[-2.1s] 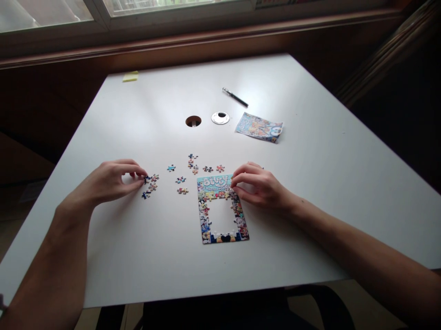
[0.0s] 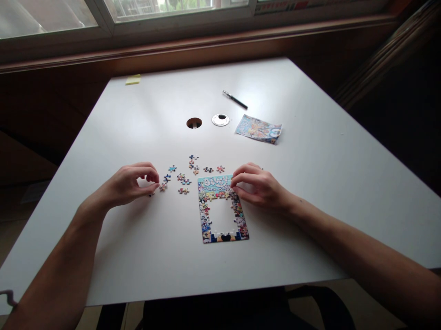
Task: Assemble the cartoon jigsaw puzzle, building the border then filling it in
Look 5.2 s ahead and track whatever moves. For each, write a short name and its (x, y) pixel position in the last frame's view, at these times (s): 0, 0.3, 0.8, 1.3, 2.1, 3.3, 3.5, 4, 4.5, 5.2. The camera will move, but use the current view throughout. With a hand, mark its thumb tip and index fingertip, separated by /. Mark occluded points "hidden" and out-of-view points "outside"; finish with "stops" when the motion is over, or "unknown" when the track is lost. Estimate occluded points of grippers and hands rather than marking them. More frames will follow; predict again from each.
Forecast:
multicolored jigsaw piece: (181, 177) (181, 177) (181, 177) (180, 177) (177, 176) (171, 176) stops
navy and cream jigsaw piece: (151, 193) (152, 192) (159, 189) hidden hidden hidden hidden hidden hidden hidden
left hand: (158, 186)/(157, 185) (155, 195)/(154, 190) (164, 187)/(166, 184) (179, 177)/(182, 176) (178, 177)/(179, 174) (179, 179)/(171, 176) (180, 180)/(170, 177) (179, 178)/(174, 174) (175, 177)/(181, 169) (176, 178)/(179, 173)
right hand: (235, 188)/(233, 190) (235, 188)/(233, 190) (235, 188)/(232, 190) (235, 188)/(232, 190) (236, 187)/(233, 190) (237, 186)/(234, 187) (243, 182)/(235, 182) (257, 181)/(239, 177) (257, 181)/(239, 177) unknown

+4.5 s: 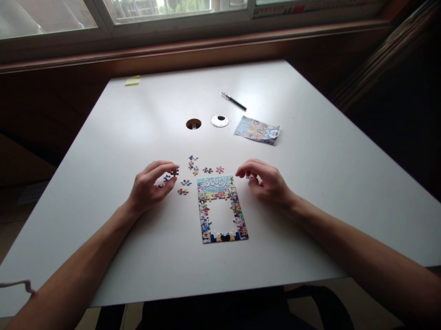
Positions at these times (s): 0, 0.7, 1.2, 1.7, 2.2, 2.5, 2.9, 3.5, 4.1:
left hand: (174, 178)/(180, 169) (176, 178)/(178, 173) (174, 177)/(180, 170) (175, 177)/(176, 173) (177, 178)/(171, 175) (176, 178)/(174, 175) (177, 179)/(174, 175) (178, 182)/(176, 177) (178, 183)/(178, 176)

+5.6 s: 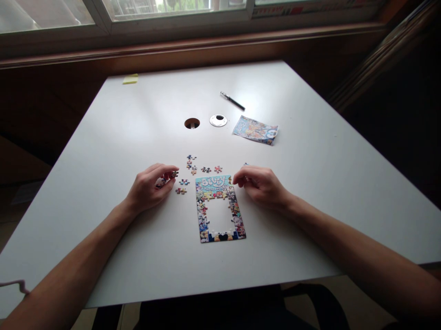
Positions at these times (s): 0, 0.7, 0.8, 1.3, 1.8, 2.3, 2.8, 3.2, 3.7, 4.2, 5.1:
left hand: (173, 180)/(178, 172) (174, 180)/(173, 175) (174, 181)/(174, 175) (173, 180)/(178, 174) (173, 181)/(173, 175) (174, 182)/(174, 176) (174, 183)/(176, 176) (174, 182)/(176, 175) (174, 187)/(177, 174) (169, 176)/(175, 174) (156, 167)/(164, 168)
right hand: (251, 183)/(235, 186) (250, 183)/(235, 186) (250, 183)/(235, 186) (250, 184)/(235, 186) (250, 184)/(235, 186) (250, 185)/(235, 187) (248, 185)/(235, 188) (249, 185)/(235, 188) (249, 185)/(235, 187) (253, 177)/(239, 177) (260, 159)/(252, 157)

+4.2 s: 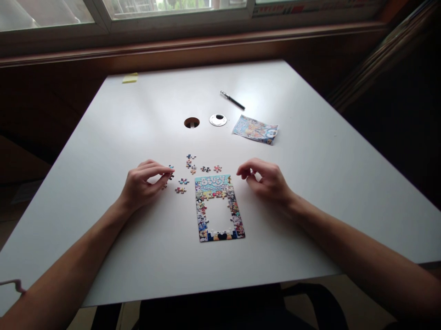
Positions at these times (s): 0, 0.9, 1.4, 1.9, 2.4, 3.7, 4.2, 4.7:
pink jigsaw piece: (218, 168) (218, 168) (218, 168) (218, 168) (218, 168) (218, 168) (217, 168) (213, 181)
left hand: (169, 176)/(174, 173) (156, 166)/(163, 168) (149, 170)/(160, 168) (147, 170)/(155, 166) stops
right hand: (252, 177)/(239, 177) (260, 158)/(251, 157) (256, 164)/(249, 162) (253, 161)/(247, 162) (252, 160)/(246, 159) (245, 162)/(242, 161) (218, 169)/(217, 170) (213, 182)/(213, 182)

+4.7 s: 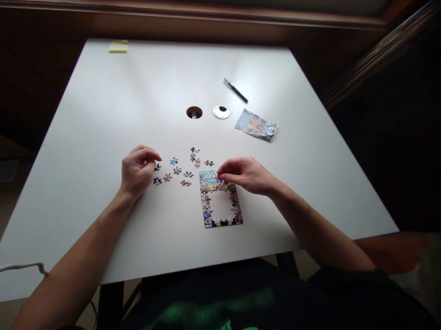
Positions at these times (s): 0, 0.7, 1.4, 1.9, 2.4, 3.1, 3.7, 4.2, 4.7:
pink jigsaw piece: (220, 177) (219, 183) (216, 191) (227, 160) (223, 154) stops
red patterned jigsaw piece: (194, 157) (194, 157) (194, 157) (194, 157) (194, 157) (189, 157) (211, 176) (221, 185) (226, 175)
right hand: (220, 177)/(218, 176) (221, 184)/(215, 184) (219, 192)/(215, 190) (228, 163)/(226, 161) (224, 153)/(224, 156) (191, 158)/(193, 159) (212, 176)/(209, 176) (220, 186)/(222, 182) (226, 177)/(226, 175)

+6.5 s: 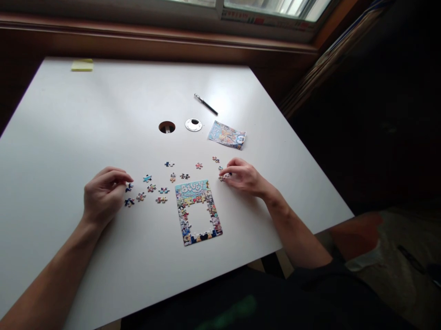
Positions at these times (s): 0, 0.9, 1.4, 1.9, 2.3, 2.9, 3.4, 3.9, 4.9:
orange and yellow jigsaw piece: (161, 200) (161, 200) (161, 200) (161, 200) (161, 200) (161, 200) (162, 200) (162, 202) (183, 209)
left hand: (125, 182)/(132, 182) (123, 184)/(132, 183) (122, 184)/(132, 183) (122, 184)/(132, 183) (122, 184)/(132, 183) (122, 184)/(132, 183) (153, 203)/(161, 199) (157, 205)/(161, 204) (175, 207)/(178, 202)
right hand: (228, 178)/(221, 176) (225, 171)/(225, 168) (225, 168)/(225, 165) (225, 169)/(225, 166) (224, 169)/(225, 166) (224, 169)/(226, 168) (225, 168)/(225, 166) (226, 166)/(226, 165) (191, 209)/(191, 210)

